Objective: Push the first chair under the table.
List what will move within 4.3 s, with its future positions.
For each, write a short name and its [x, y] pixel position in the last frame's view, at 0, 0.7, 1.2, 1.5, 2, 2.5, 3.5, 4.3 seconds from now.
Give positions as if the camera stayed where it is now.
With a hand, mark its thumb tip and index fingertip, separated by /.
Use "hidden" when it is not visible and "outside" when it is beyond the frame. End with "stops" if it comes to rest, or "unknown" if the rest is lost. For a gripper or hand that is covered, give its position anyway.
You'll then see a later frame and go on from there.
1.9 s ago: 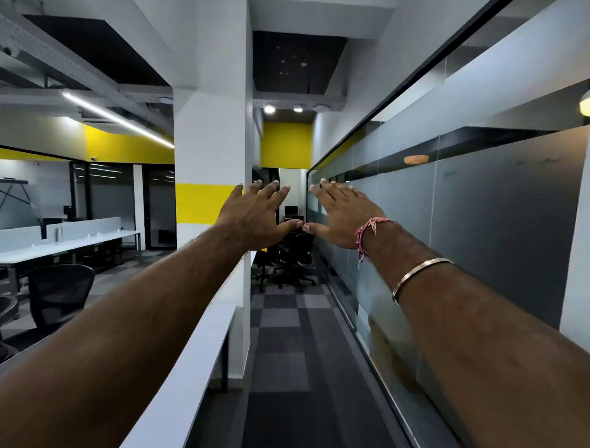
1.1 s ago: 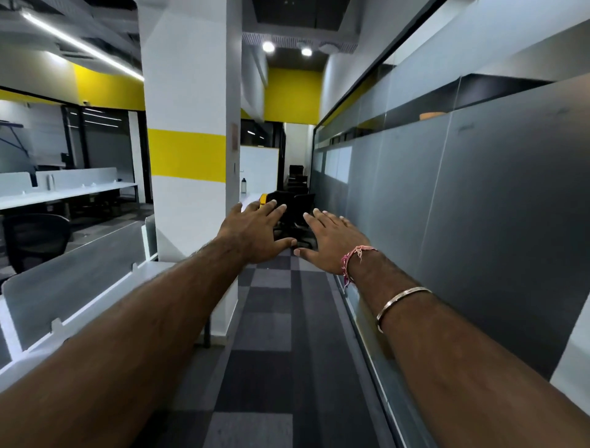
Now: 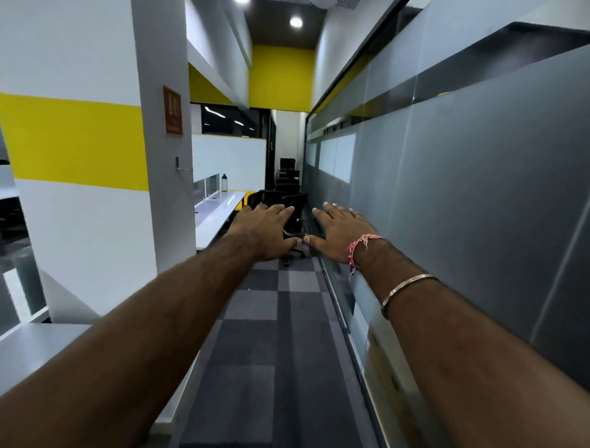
left hand: [300, 237]/[291, 203] [286, 199]/[282, 184] [289, 197]/[285, 188] [295, 191]/[292, 183] [299, 188]/[297, 183] [301, 187]/[299, 183] [299, 190]/[297, 188] [299, 196]/[296, 196]
right hand: [306, 234]/[316, 204] [290, 201]/[296, 188] [291, 199]/[295, 191] [297, 190]/[300, 184] [299, 187]/[301, 182] [301, 187]/[303, 182] [298, 189]/[298, 186] [299, 197]/[297, 197]

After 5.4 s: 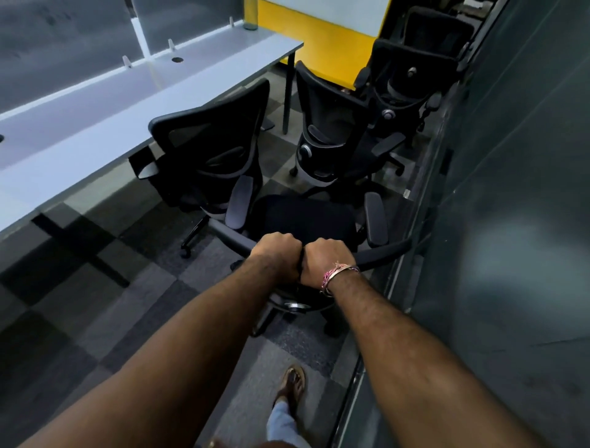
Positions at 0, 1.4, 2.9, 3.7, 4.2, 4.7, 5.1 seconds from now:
black mesh office chair with rounded armrests: [302, 242] [224, 313] outside outside outside outside hidden
left hand: [297, 263]/[290, 262] [151, 426]/[133, 435] outside unknown
right hand: [300, 267]/[314, 267] [147, 437]/[175, 420] outside outside unknown

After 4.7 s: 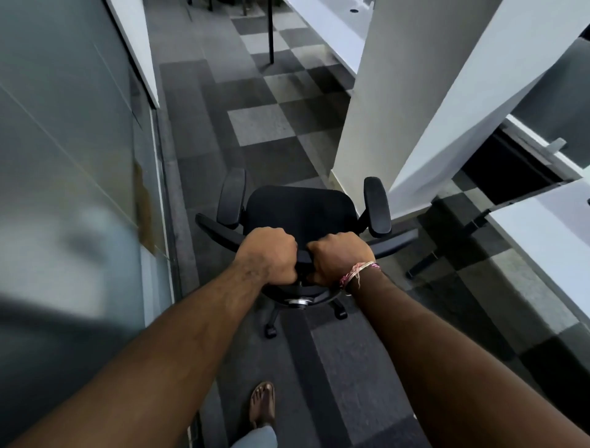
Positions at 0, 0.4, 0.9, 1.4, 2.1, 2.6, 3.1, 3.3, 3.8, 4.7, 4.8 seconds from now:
black mesh office chair with rounded armrests: [301, 233] [272, 168] [261, 103] [245, 60] [220, 17] outside outside outside outside outside outside
left hand: [292, 268]/[282, 264] [266, 198]/[258, 195] [255, 128]/[249, 127] [242, 82]/[237, 83] [222, 31]/[216, 33] [216, 5]/[214, 5] outside outside outside outside outside
right hand: [305, 268]/[317, 255] [273, 196]/[288, 189] [260, 124]/[274, 120] [244, 77]/[256, 73] [221, 28]/[231, 28] [216, 0]/outside outside outside outside outside outside

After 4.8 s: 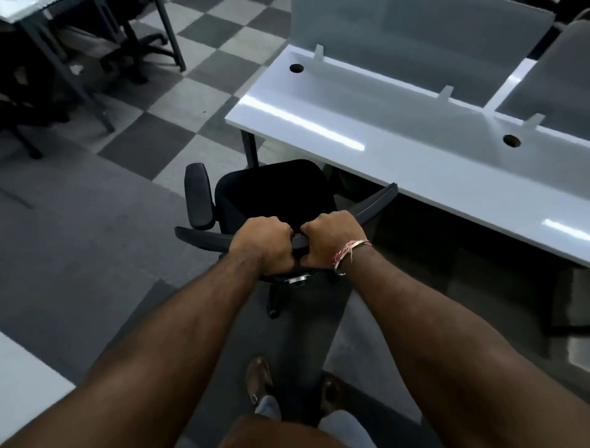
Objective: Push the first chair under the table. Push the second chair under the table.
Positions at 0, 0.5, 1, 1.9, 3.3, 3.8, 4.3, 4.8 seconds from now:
black mesh office chair with rounded armrests: [281, 214] [302, 237] [312, 237] [329, 215] [338, 210] [339, 209] [340, 194] [340, 194]
left hand: [299, 251]/[282, 250] [299, 295]/[283, 291] [281, 278]/[265, 267] [298, 211]/[286, 203] [325, 175]/[320, 171] [341, 177]/[342, 170] [433, 216]/[443, 203] outside
right hand: [298, 253]/[315, 242] [302, 298]/[323, 291] [279, 281]/[304, 279] [294, 214]/[316, 212] [331, 182]/[347, 180] [347, 181]/[361, 175] [431, 220]/[461, 209] outside

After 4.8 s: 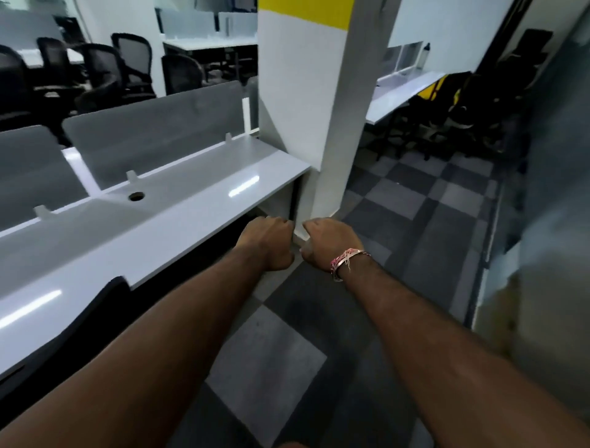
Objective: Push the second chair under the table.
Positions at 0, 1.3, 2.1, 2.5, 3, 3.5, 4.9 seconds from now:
left hand: [294, 251]/[291, 230] [418, 144]/[420, 136] [442, 111]/[444, 103] [444, 96]/[446, 90] [463, 83]/[463, 77] [470, 83]/[466, 81] [467, 70]/[463, 70]
right hand: [302, 248]/[307, 230] [428, 142]/[437, 133] [448, 108]/[455, 103] [448, 93]/[455, 87] [467, 85]/[470, 81] [469, 83]/[471, 80] [467, 71]/[465, 69]

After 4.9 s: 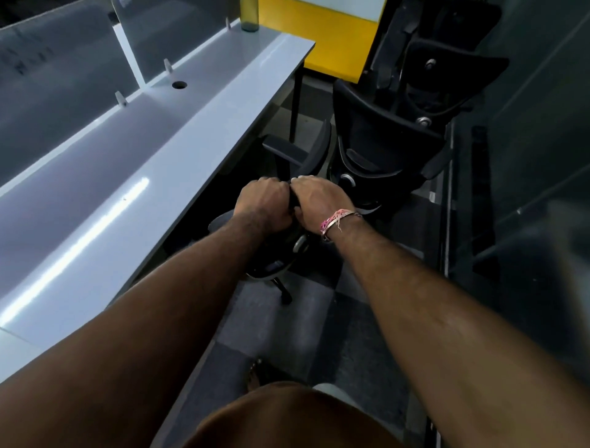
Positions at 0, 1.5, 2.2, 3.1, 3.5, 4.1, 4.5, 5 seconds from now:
black mesh office chair with flat armrests: [275, 214] [261, 243] [246, 305] outside outside outside outside outside
left hand: [295, 206]/[285, 197] [320, 227]/[312, 230] [337, 336]/[329, 340] outside outside outside outside unknown
right hand: [298, 206]/[295, 188] [325, 227]/[322, 220] [343, 335]/[332, 317] outside outside outside outside unknown

